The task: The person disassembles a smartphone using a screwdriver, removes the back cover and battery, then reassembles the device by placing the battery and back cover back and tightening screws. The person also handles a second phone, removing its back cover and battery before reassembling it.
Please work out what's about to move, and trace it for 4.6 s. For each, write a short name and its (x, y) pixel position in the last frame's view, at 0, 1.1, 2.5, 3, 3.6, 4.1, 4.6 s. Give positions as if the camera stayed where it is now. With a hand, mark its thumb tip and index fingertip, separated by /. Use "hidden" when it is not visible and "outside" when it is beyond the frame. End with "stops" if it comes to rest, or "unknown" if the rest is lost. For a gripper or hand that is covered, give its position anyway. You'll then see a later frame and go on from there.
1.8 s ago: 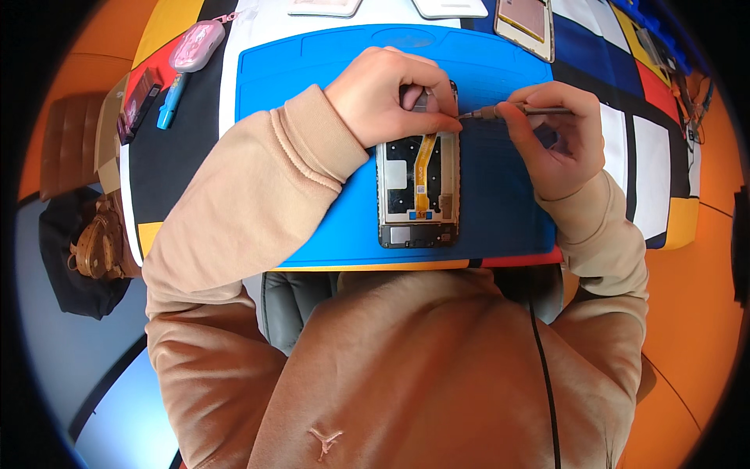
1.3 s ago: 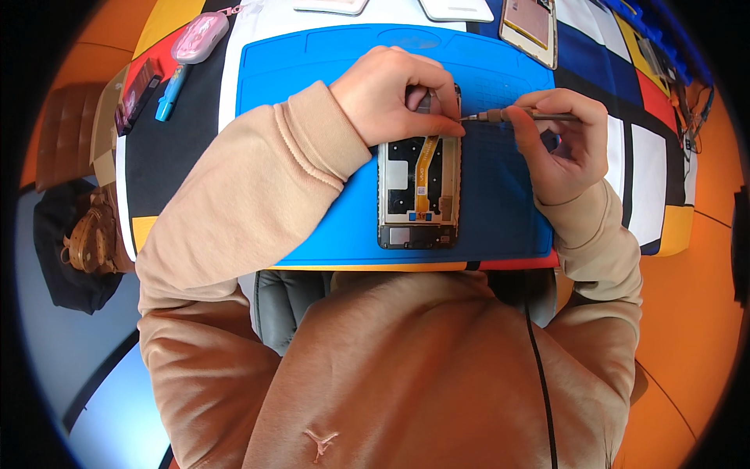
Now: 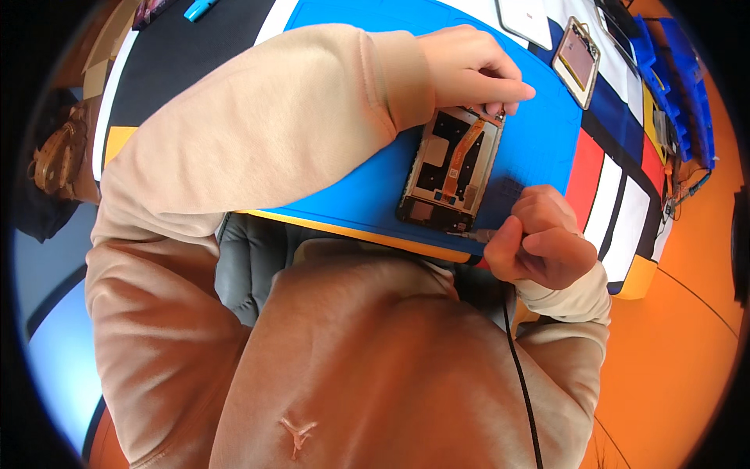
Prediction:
precision screwdriver: (498, 238) (499, 252) (493, 239) (495, 233) (538, 190) (554, 151) (556, 145)
left hand: (531, 109)/(502, 114) (522, 99)/(504, 107) (521, 99)/(505, 107) (522, 98)/(506, 105) (499, 136)/(504, 142) (486, 170)/(487, 157) (463, 166)/(468, 156)
right hand: (500, 220)/(521, 241) (491, 230)/(520, 259) (495, 219)/(512, 237) (502, 211)/(518, 232) (546, 153)/(590, 154) (557, 121)/(591, 121) (542, 117)/(574, 119)

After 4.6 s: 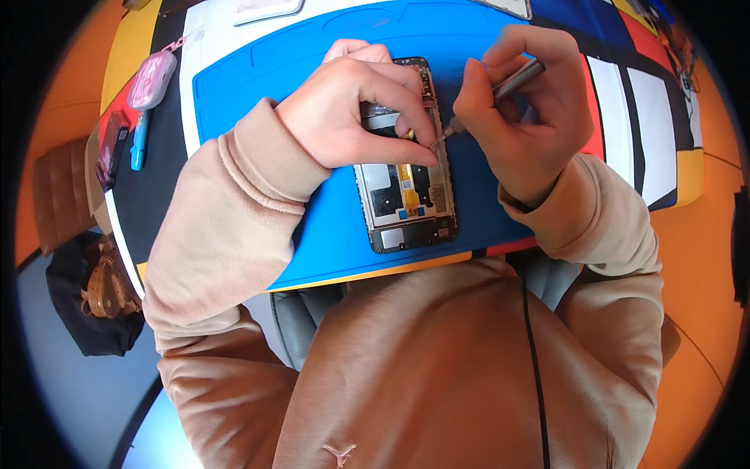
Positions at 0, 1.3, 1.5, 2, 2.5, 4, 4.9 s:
precision screwdriver: (495, 94) (501, 55) (501, 55) (503, 59) (500, 63) (462, 275) (443, 178)
opened smartphone with orange flex cable: (403, 162) (407, 156) (406, 156) (406, 155) (406, 156) (395, 176) (403, 170)
left hand: (419, 166)/(419, 153) (412, 53)/(393, 104) (412, 51)/(393, 102) (413, 51)/(395, 100) (413, 51)/(397, 103) (424, 49)/(431, 106) (434, 47)/(434, 99)
right hand: (465, 70)/(493, 50) (463, 49)/(526, 27) (462, 53)/(524, 27) (467, 53)/(528, 30) (460, 59)/(524, 36) (465, 269)/(495, 327) (445, 245)/(452, 234)

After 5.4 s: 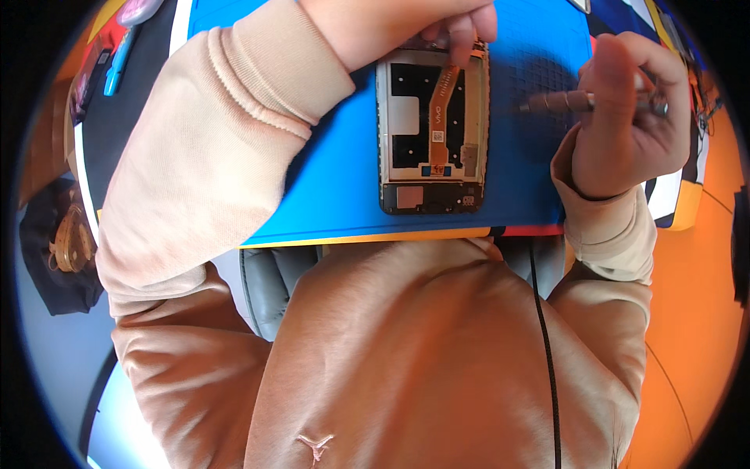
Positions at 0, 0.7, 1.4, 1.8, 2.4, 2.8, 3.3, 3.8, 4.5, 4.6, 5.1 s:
precision screwdriver: (586, 102) (568, 188) (581, 86) (590, 80) (593, 85) (592, 84) (590, 85) (609, 73) (604, 62) (600, 59) (626, 32)
opened smartphone with orange flex cable: (434, 115) (421, 110) (438, 105) (434, 104) (433, 106) (433, 105) (434, 106) (433, 105) (423, 104) (423, 92) (448, 25)
left hand: outside/(483, 42) outside/(461, 31) (434, 139)/(466, 113) (439, 123)/(449, 106) (441, 117)/(450, 106) (441, 117)/(450, 106) (443, 118)/(453, 104) (363, 81)/(470, 89) (346, 118)/(456, 43) (357, 118)/(436, 25) (433, 71)/outside
right hand: (614, 48)/(610, 36) (478, 208)/(522, 162) (578, 31)/(582, 21) (595, 27)/(594, 14) (591, 31)/(586, 7) (587, 28)/(586, 11) (585, 28)/(588, 18) (631, 31)/(618, 16) (624, 6)/(622, 8) (619, 6)/(618, 10) unknown

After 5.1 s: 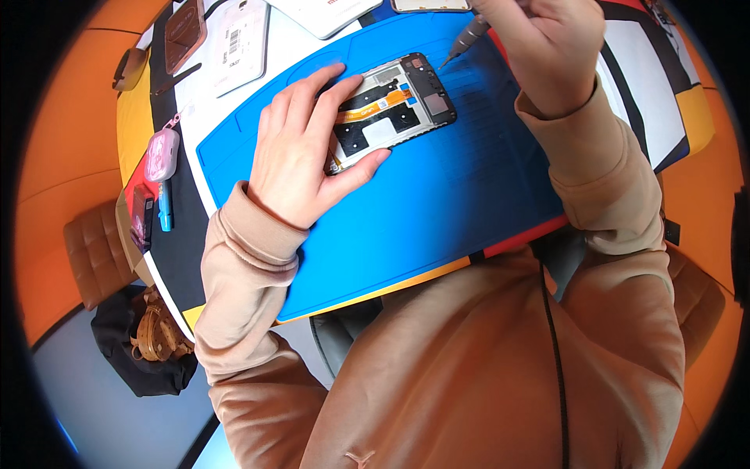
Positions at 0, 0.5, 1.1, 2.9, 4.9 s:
precision screwdriver: (477, 28) (467, 45) (464, 50) (464, 51) (462, 57)
right hand: outside (418, 4)/outside (414, 12)/(433, 5) (417, 6)/(436, 4) (411, 3)/(430, 1)

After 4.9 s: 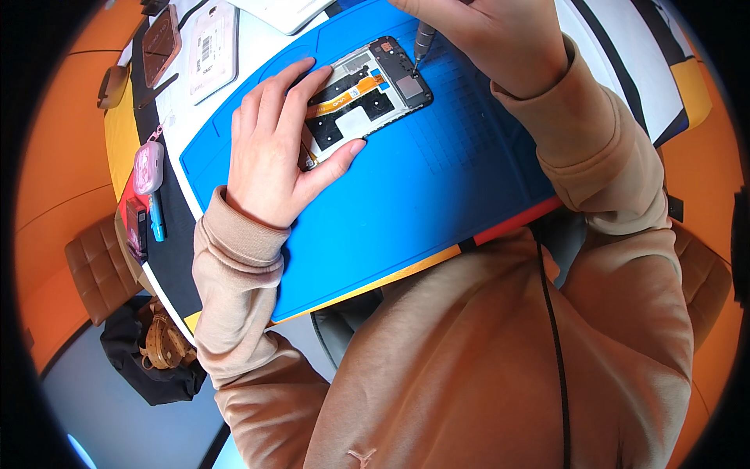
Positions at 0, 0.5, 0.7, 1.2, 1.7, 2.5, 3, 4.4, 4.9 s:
precision screwdriver: (427, 33) (427, 33) (427, 31) (424, 37) (415, 7) (421, 15) (424, 5) (413, 1) outside
opened smartphone with orange flex cable: hidden (348, 104) (348, 105) (348, 105) (335, 105) (314, 111) (312, 111) (319, 114) (321, 111)
right hand: outside outside outside outside (395, 10)/outside (411, 9)/(439, 4) (419, 8)/outside (400, 9)/outside (395, 1)/outside

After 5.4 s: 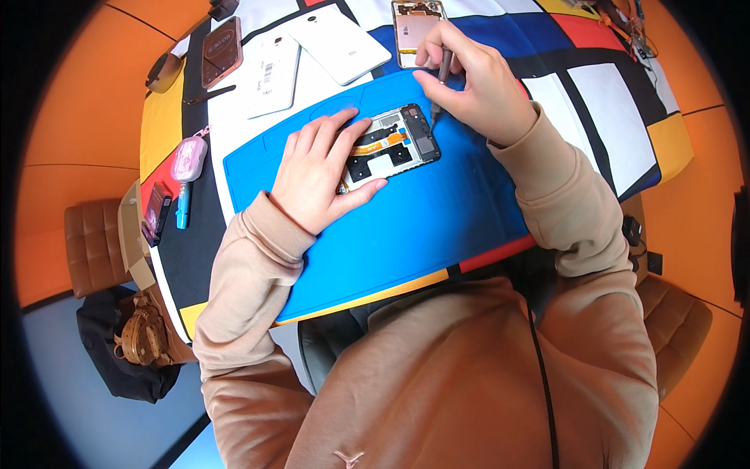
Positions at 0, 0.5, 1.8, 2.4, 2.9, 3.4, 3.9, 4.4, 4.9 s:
precision screwdriver: (443, 73) (468, 49) (417, 111) (415, 95) (435, 120) (431, 127) (426, 129) (415, 124) (414, 118)
opened smartphone with orange flex cable: (368, 149) (361, 153) (347, 184) stops
silver phone battery with yellow edges: (414, 30) (421, 34) (355, 131) (354, 126) (364, 143) (349, 129) (356, 137) (360, 142) (366, 143)
left hand: (382, 184)/(362, 122) (358, 150)/(356, 121) (323, 131)/(337, 113) (337, 128)/(339, 105) (350, 141)/(352, 116) (329, 122)/(337, 105) (337, 131)/(349, 108) (342, 135)/(357, 111) (340, 131)/(356, 115)
right hand: (425, 71)/(439, 66) (441, 53)/(446, 41) (370, 116)/(372, 111) (382, 98)/(369, 86) (388, 125)/(405, 131) (384, 135)/(403, 138) (387, 134)/(389, 129) (389, 126)/(379, 124) (395, 123)/(394, 122)

